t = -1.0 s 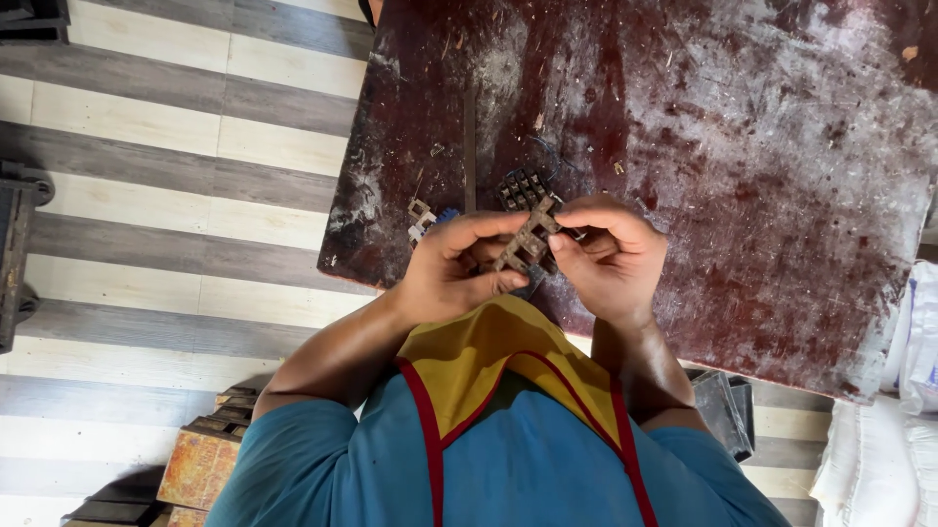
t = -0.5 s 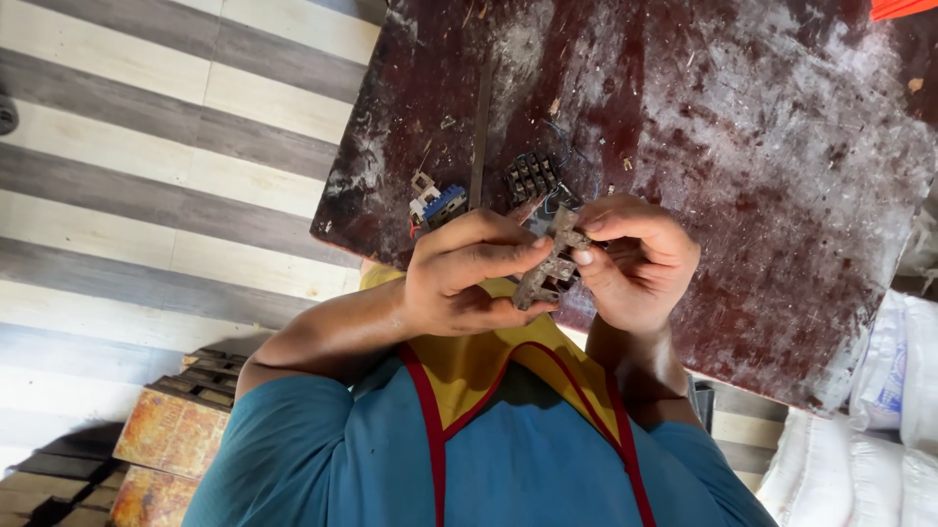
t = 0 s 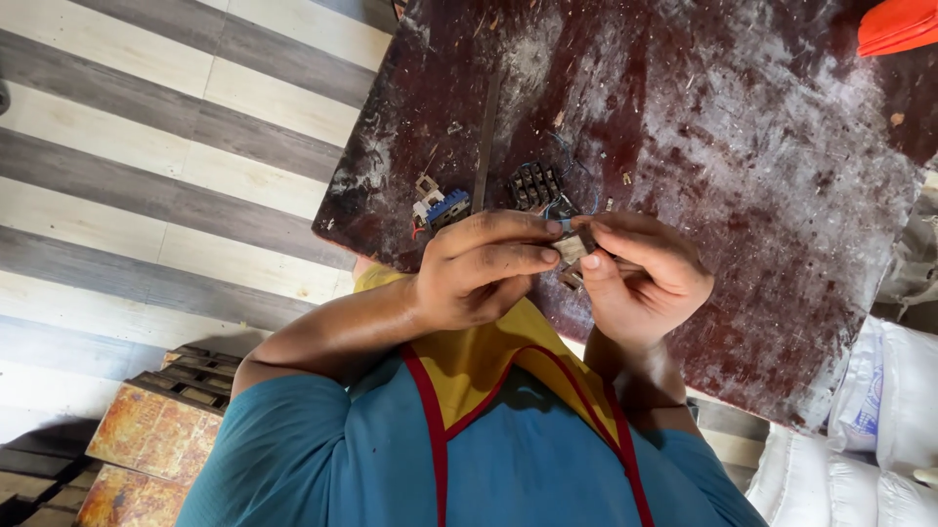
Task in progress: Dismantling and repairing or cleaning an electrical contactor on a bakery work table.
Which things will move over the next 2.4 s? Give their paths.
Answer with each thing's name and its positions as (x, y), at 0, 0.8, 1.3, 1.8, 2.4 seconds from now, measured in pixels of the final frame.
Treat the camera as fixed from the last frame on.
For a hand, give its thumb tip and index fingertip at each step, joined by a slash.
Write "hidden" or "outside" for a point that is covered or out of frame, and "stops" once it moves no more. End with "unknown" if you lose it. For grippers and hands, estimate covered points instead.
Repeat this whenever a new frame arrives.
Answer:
brown contactor contact carrier: (580, 252) (554, 256) (559, 226) (564, 248) (553, 209)
small iron contactor core: (566, 249) (550, 230) (540, 219) (425, 125) (422, 126)
left hand: (535, 266)/(550, 254) (541, 265)/(524, 266) (523, 242)/(513, 233) (425, 133)/(425, 104) (426, 132)/(412, 110)
right hand: (585, 253)/(603, 232) (561, 274)/(602, 272) (569, 229)/(603, 239) (565, 220)/(565, 224) (545, 219)/(545, 187)

